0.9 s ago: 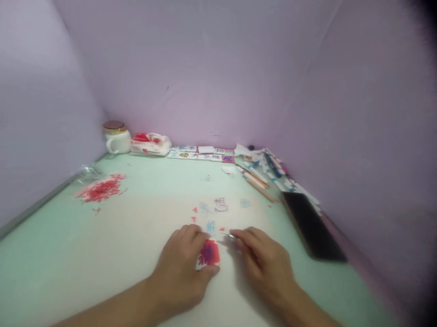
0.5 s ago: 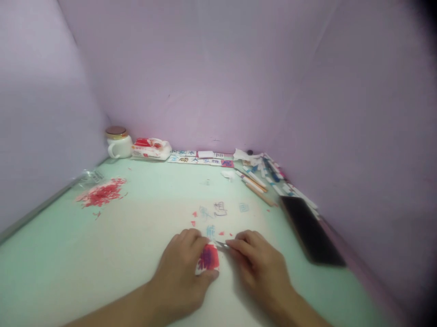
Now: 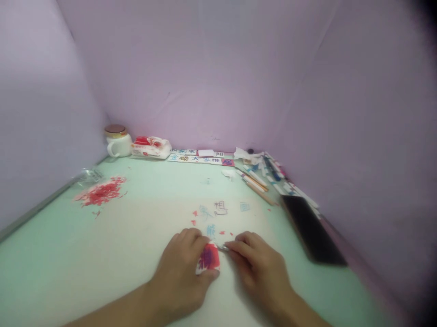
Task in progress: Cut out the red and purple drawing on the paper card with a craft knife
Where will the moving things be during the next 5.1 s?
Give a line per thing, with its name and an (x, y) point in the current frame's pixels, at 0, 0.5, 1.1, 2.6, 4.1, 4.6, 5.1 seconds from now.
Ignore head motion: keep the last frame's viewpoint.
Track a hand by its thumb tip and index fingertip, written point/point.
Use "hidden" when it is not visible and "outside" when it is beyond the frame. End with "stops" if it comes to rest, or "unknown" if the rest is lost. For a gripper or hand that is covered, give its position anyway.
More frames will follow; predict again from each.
right hand: (236, 250)/(226, 247) (236, 250)/(226, 248) (238, 250)/(228, 248) (239, 249)/(229, 248) (244, 259)/(231, 254) (244, 255)/(230, 252) (242, 255)/(232, 251)

